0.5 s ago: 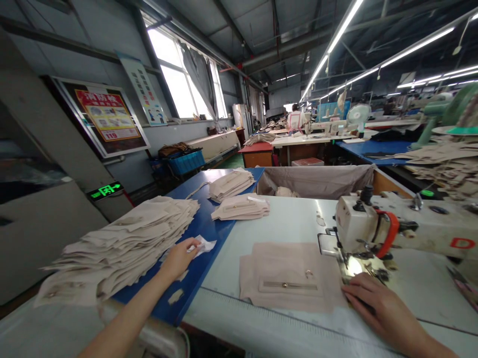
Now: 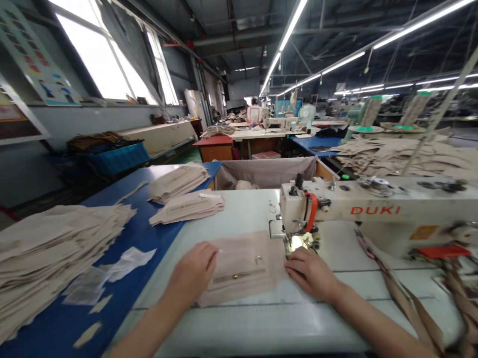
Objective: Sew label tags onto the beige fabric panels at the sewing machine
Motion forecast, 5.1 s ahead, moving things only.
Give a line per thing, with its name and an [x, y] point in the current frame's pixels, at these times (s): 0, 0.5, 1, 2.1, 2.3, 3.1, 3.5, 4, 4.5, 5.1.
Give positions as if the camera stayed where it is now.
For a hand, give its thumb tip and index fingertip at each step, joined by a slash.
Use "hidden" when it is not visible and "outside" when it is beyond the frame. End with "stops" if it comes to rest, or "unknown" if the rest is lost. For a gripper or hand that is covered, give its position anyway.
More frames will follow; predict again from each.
beige zippered fabric panel: [240, 268] [233, 268] [236, 266] [235, 263] [235, 264] [233, 264] [239, 257] [242, 251] [242, 248] [246, 248]
white label tag: [218, 252] [278, 256] [287, 253] [286, 251] [286, 251] [260, 250] [264, 245] [267, 240] [266, 239] [265, 236]
left hand: [212, 254]/[216, 256] [274, 256]/[277, 262] unknown
right hand: [288, 268]/[284, 271] [289, 268]/[288, 271] [289, 266]/[289, 270] [290, 260]/[287, 260] [290, 259]/[287, 261] [290, 259]/[288, 261] [293, 253]/[292, 256] [293, 248]/[295, 253] [294, 252]/[294, 256] [295, 252]/[296, 257]

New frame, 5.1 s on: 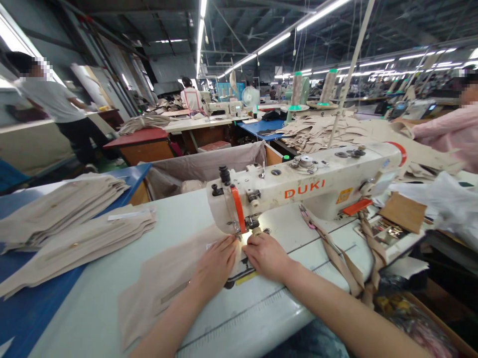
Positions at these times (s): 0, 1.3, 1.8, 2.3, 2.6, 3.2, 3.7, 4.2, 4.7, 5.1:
beige zippered fabric panel: [181, 276] [37, 220] [77, 244] stops
white label tag: [210, 248] [100, 196] [118, 219] stops
beige zippered fabric panel: hidden hidden hidden hidden hidden outside [130, 351] [148, 346] [160, 340] [159, 340]
left hand: [233, 250]/[239, 241] [61, 232]/[72, 223] outside unknown
right hand: [246, 253]/[248, 258] [244, 268]/[240, 266] unknown

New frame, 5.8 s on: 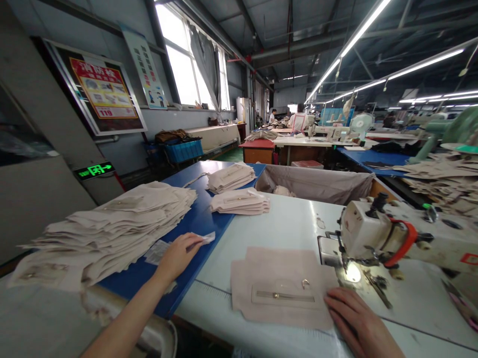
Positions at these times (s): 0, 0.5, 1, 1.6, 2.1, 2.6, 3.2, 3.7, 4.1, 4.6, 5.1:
beige zippered fabric panel: [283, 287] [283, 287] [284, 286] [276, 273] [279, 273] [282, 273] [280, 271] [280, 271] [281, 272] [289, 264] [291, 263]
white label tag: [204, 239] [203, 239] [199, 231] [320, 270] [327, 269] [317, 262] [318, 264] [318, 265] [318, 264] [325, 255] [326, 252]
left hand: [201, 243]/[204, 243] [200, 240]/[199, 245] [199, 232]/[198, 235] [315, 273]/[321, 283] [326, 278]/[328, 284] [326, 278]/[332, 286] [325, 282]/[331, 287] [328, 282]/[334, 284] [333, 285]/[341, 279] [341, 277]/[346, 272] [341, 273]/[347, 268]
right hand: [332, 314]/[322, 298] [331, 314]/[321, 300] [332, 310]/[320, 299] [335, 324]/[325, 296] [338, 322]/[327, 296] [342, 332]/[331, 302] [343, 331]/[331, 298] [349, 308]/[339, 299] [344, 289]/[341, 288] [352, 278]/[349, 281] [351, 273]/[348, 276]

